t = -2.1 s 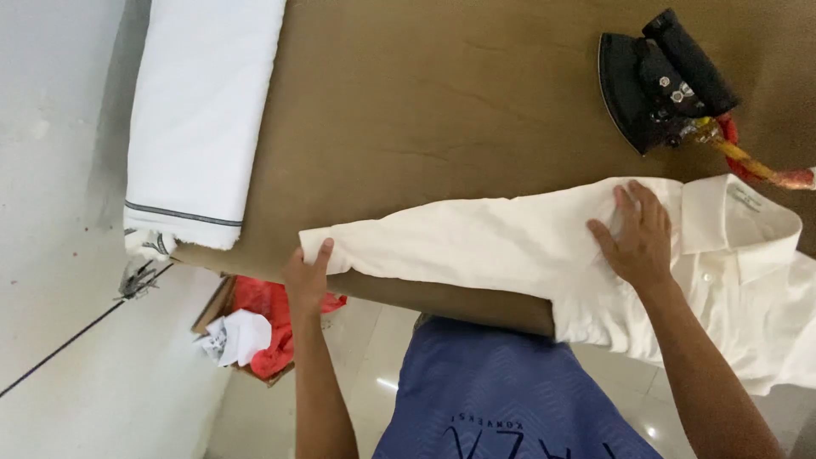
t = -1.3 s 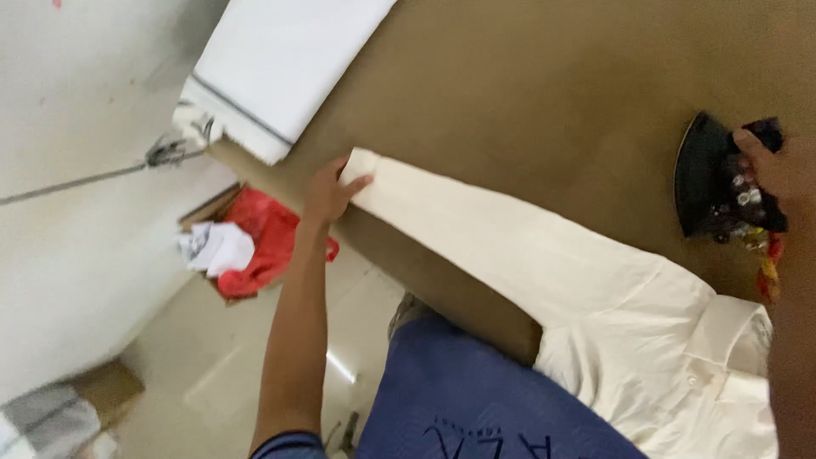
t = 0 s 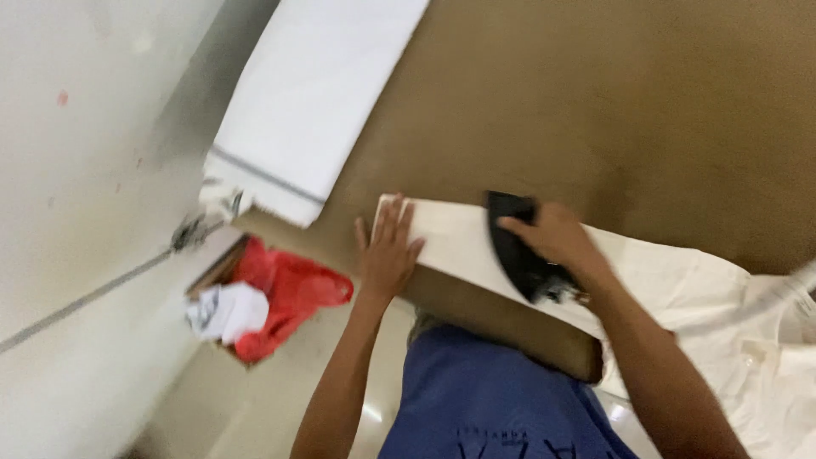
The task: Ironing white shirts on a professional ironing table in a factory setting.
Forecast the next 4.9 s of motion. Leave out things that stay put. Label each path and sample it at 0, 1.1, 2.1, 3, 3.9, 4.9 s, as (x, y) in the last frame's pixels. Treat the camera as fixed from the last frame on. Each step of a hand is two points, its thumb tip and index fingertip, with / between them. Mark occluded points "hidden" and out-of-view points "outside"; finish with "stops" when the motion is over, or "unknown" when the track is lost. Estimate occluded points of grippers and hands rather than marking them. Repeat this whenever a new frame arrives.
cream long-sleeved shirt: (676, 312) (704, 347) (672, 380) (607, 312) (593, 294) (623, 275)
black steam iron: (529, 249) (734, 142) stops
left hand: (422, 237)/(410, 205) (651, 268)/(637, 243) (493, 268)/(487, 292) (485, 249)/(441, 215) (465, 302)/(442, 296) (649, 182)/(638, 156)
right hand: (501, 210)/(534, 234) (747, 164)/(800, 134) outside outside (704, 414)/(710, 422) (717, 189)/(725, 163)

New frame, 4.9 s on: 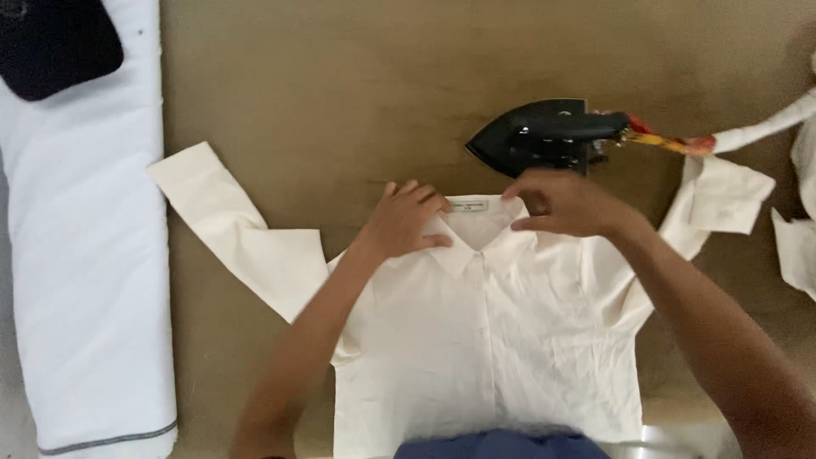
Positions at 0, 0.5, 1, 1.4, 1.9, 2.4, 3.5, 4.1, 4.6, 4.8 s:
cream long-sleeved shirt: (485, 338) (487, 346) (487, 346) (487, 346) (466, 350) (466, 350) (459, 359) (480, 357) (490, 346) (491, 340)
black steam iron: (535, 138) (530, 146) (483, 184) (444, 190) (510, 323) (538, 301) (480, 338) (573, 393) (721, 304) (721, 304)
left hand: (458, 243)/(443, 211) (439, 268)/(422, 243) (465, 255)/(424, 211) (435, 279)/(425, 257) (477, 244)/(469, 239) (375, 239)/(356, 226) (354, 401)/(343, 390) (623, 279)/(604, 255) (373, 254)/(346, 236) (357, 218)/(339, 213)
right hand: (515, 232)/(511, 199) (536, 145)/(554, 138) (464, 193)/(494, 165) (422, 184)/(464, 196) (489, 325)/(512, 309) (516, 318)/(549, 299) (444, 392)/(460, 362) (588, 435)/(598, 401) (662, 277)/(691, 255) (578, 197)/(583, 192)

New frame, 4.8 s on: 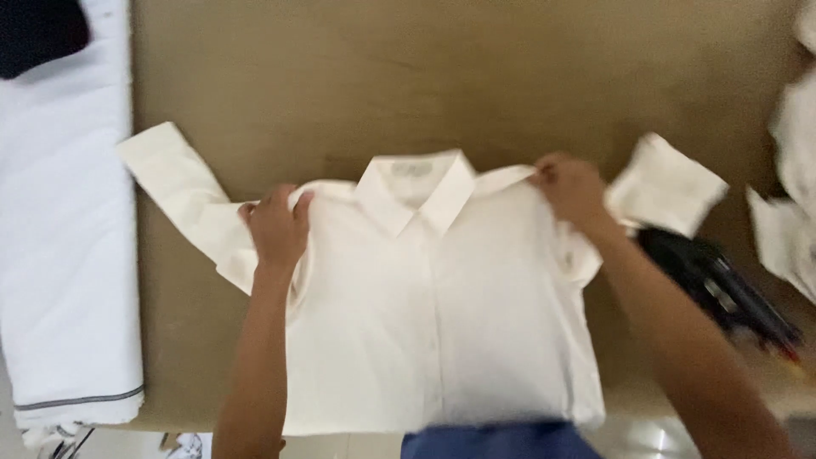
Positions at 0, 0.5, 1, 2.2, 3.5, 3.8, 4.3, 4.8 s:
cream long-sleeved shirt: (431, 306) (419, 172) (422, 169) (442, 198) (432, 235) (430, 242) (421, 228) (413, 215)
black steam iron: (708, 287) (708, 287) (708, 287) (645, 253) (521, 366) (475, 368) (636, 372) (678, 314)
left hand: (312, 187)/(297, 183) (329, 48)/outside (572, 334)/(585, 295) (609, 313)/(607, 312) (398, 365)/(400, 369) (367, 403)/(366, 398) (507, 384)/(501, 369) (437, 368)/(422, 344)
right hand: (534, 169)/(542, 164) (565, 34)/outside (793, 16)/outside (671, 243)/(676, 219) (488, 410)/(510, 381) (434, 407)/(451, 376) (611, 369)/(627, 339) (466, 361)/(466, 338)

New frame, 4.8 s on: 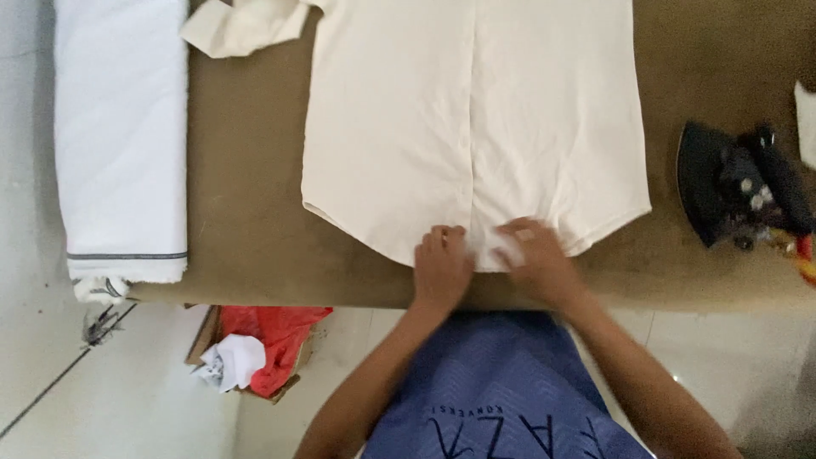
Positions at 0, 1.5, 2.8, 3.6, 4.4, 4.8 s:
cream long-sleeved shirt: (474, 102) (411, 96) (485, 78) (461, 54) (479, 75) (479, 75)
black steam iron: (739, 189) (446, 111) (343, 229) (342, 51) (394, 79) (410, 186)
left hand: (482, 261)/(468, 240) (447, 294)/(446, 277) (316, 112)/(310, 108) (304, 190)/(314, 193) (304, 270)/(306, 266) (389, 209)/(385, 198)
right hand: (511, 256)/(513, 233) (436, 90)/(466, 95) (311, 240)/(337, 218) (320, 45)/(349, 44) (358, 74)/(389, 75) (379, 185)/(390, 174)

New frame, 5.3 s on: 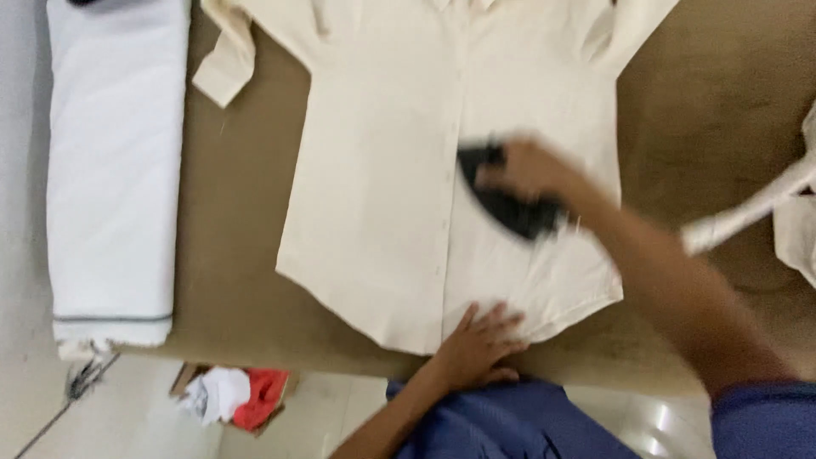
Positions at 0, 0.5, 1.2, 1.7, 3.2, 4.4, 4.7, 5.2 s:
cream long-sleeved shirt: (446, 147) (446, 147) (446, 147) (434, 223) outside outside outside hidden
black steam iron: (510, 191) (544, 193) (683, 246) (739, 208) stops
left hand: (516, 377)/(525, 342) (547, 375)/(560, 336) (304, 240)/(272, 230) (269, 325)/(263, 318) outside outside outside outside
right hand: (477, 181)/(499, 181) (514, 188)/(532, 176) (671, 210)/(695, 231) (580, 359)/(587, 377) outside outside outside outside

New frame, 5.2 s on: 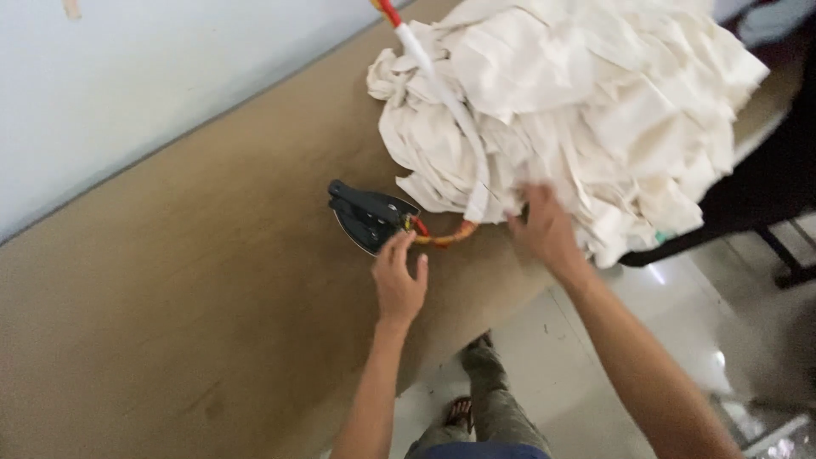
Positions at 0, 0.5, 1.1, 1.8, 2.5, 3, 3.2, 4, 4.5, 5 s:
black steam iron: (372, 217) (304, 201) (246, 202) stops
cream long-sleeved shirt: hidden (479, 109) (337, 323) (315, 388) (354, 418) (369, 427) (356, 437) (280, 386) (294, 378) (290, 386)
left hand: (424, 258)/(416, 234) (323, 179)/(311, 173) (291, 401)/(290, 393) (286, 413)/(283, 378) (335, 430)/(320, 420) outside/(339, 455) outside/(332, 434) (249, 402)/(257, 389) (268, 403)/(272, 396) (273, 399)/(266, 393)
right hand: (510, 214)/(522, 187) (479, 183)/(479, 169) (374, 274)/(372, 263) (333, 405)/(333, 405) (373, 402)/(368, 393) (397, 379)/(399, 376) (356, 382)/(352, 398) (291, 391)/(287, 359) (321, 385)/(312, 363) (313, 370)/(326, 355)

